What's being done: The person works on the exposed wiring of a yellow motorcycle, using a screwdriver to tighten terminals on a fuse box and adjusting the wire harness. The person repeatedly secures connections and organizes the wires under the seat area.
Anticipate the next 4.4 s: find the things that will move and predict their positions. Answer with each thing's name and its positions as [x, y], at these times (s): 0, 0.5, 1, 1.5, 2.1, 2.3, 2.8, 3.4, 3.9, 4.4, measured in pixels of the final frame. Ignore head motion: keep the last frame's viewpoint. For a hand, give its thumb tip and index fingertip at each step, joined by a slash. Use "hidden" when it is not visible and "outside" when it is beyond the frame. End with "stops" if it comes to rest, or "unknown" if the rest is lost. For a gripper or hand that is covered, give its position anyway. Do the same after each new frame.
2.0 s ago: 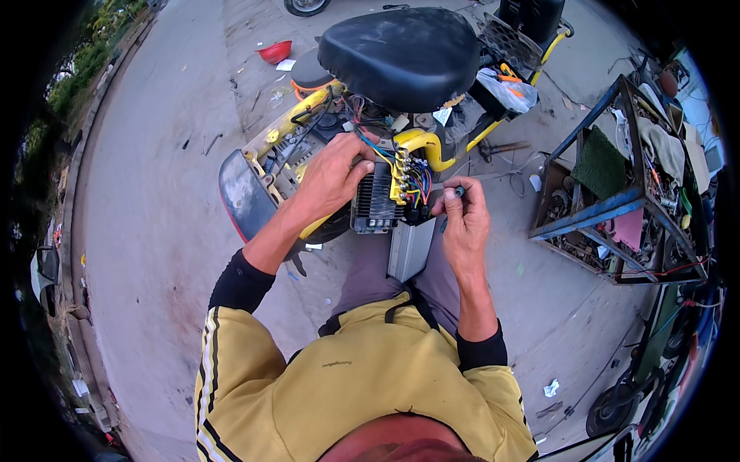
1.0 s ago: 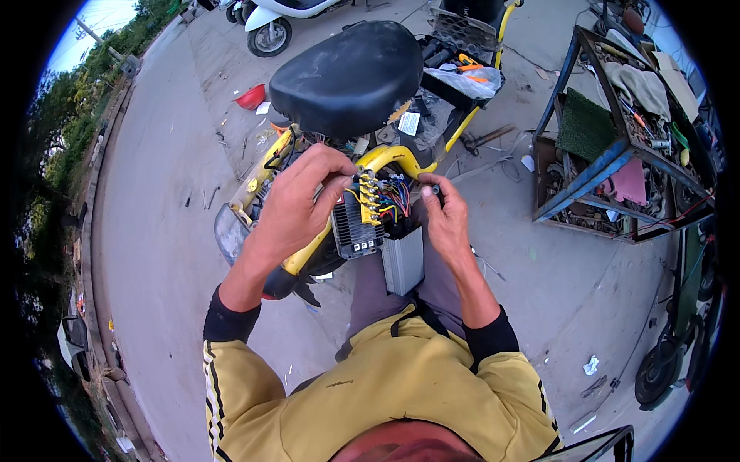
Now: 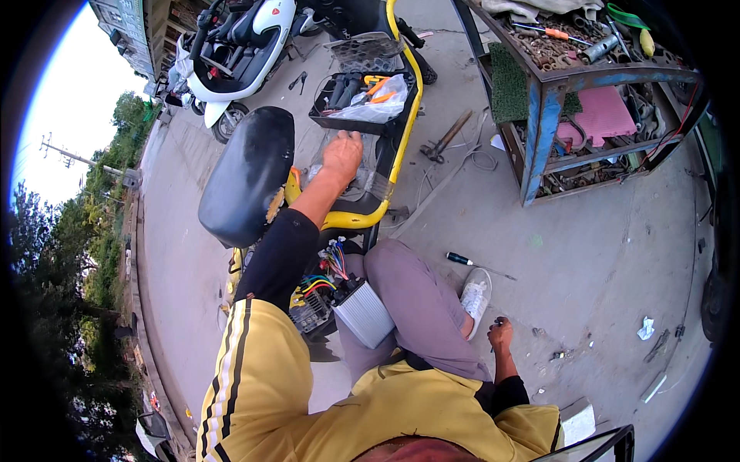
small metal socket driver: [501, 322] [482, 253] [446, 288] stops
left hand: [350, 152]/[349, 148] [278, 274]/[281, 266] [259, 299]/[261, 295] [263, 296]/[262, 291] [273, 289]/[271, 280] [268, 291]/[264, 285] [273, 293]/[275, 280] stops
right hand: [494, 325]/[495, 319] [480, 258]/[486, 242] [330, 290]/[329, 283] [313, 295]/[313, 288] [315, 291]/[317, 284] [321, 290]/[321, 283] [315, 294]/[315, 287] stops

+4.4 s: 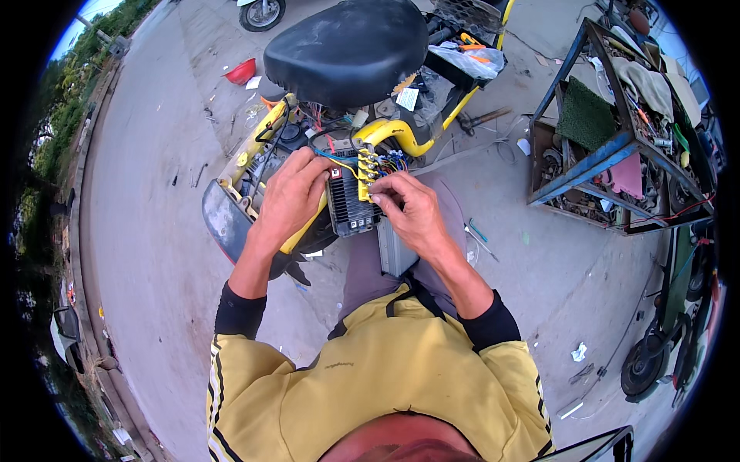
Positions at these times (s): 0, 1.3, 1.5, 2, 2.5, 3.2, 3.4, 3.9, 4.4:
yellow terminal block with wires: [367, 172] [367, 173] [367, 173] [367, 173] [369, 174] [360, 172] [360, 159] [360, 157] [361, 149]
silver controller box: [395, 249] [395, 249] [395, 249] [395, 249] [395, 249] [402, 245] [401, 236] stops
left hand: [323, 176]/[328, 166] [321, 187]/[322, 176] [320, 188]/[324, 177] [321, 180]/[326, 169] [323, 171]/[329, 163] [321, 160]/[329, 149] [320, 153]/[335, 138] [330, 152]/[341, 146] [329, 147]/[330, 141]
right hand: [376, 199]/[375, 190] [428, 101]/[432, 96] [429, 98]/[434, 92] [395, 194]/[400, 172] [377, 191]/[380, 168] [364, 190]/[377, 154] [363, 177]/[379, 142] [364, 175]/[381, 140] [361, 171]/[377, 135]

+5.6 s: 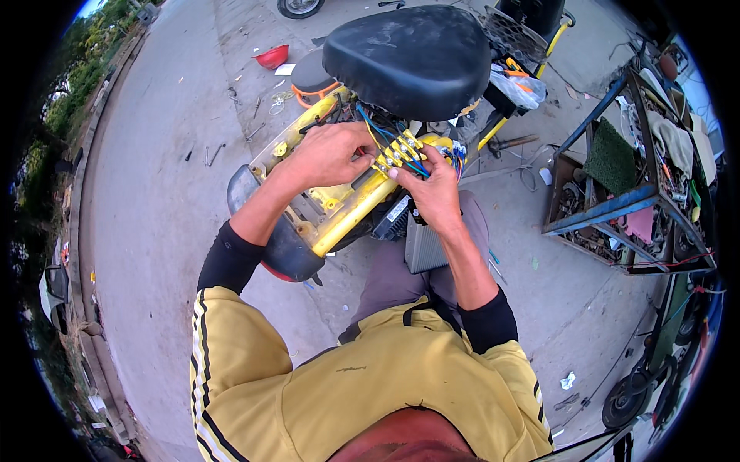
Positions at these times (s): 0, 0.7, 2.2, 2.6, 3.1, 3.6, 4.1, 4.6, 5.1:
yellow terminal block with wires: [398, 152] [397, 156] [404, 156] [396, 158] [391, 168] [397, 167] [405, 158] [410, 153] [410, 151]
left hand: [366, 159]/[365, 153] [370, 164]/[370, 156] [380, 162]/[386, 157] [372, 165]/[377, 161] [366, 176]/[372, 169] [373, 178]/[376, 177] [383, 167]/[388, 165] [389, 160]/[394, 159] [393, 162]/[395, 162]
right hand: [392, 174]/[406, 144] [389, 176]/[405, 153] [409, 183]/[424, 164] [429, 180]/[437, 173] [477, 124]/[478, 120] [469, 118]/[472, 117] [448, 166]/[453, 158] [403, 175]/[404, 167] [406, 174]/[402, 165]

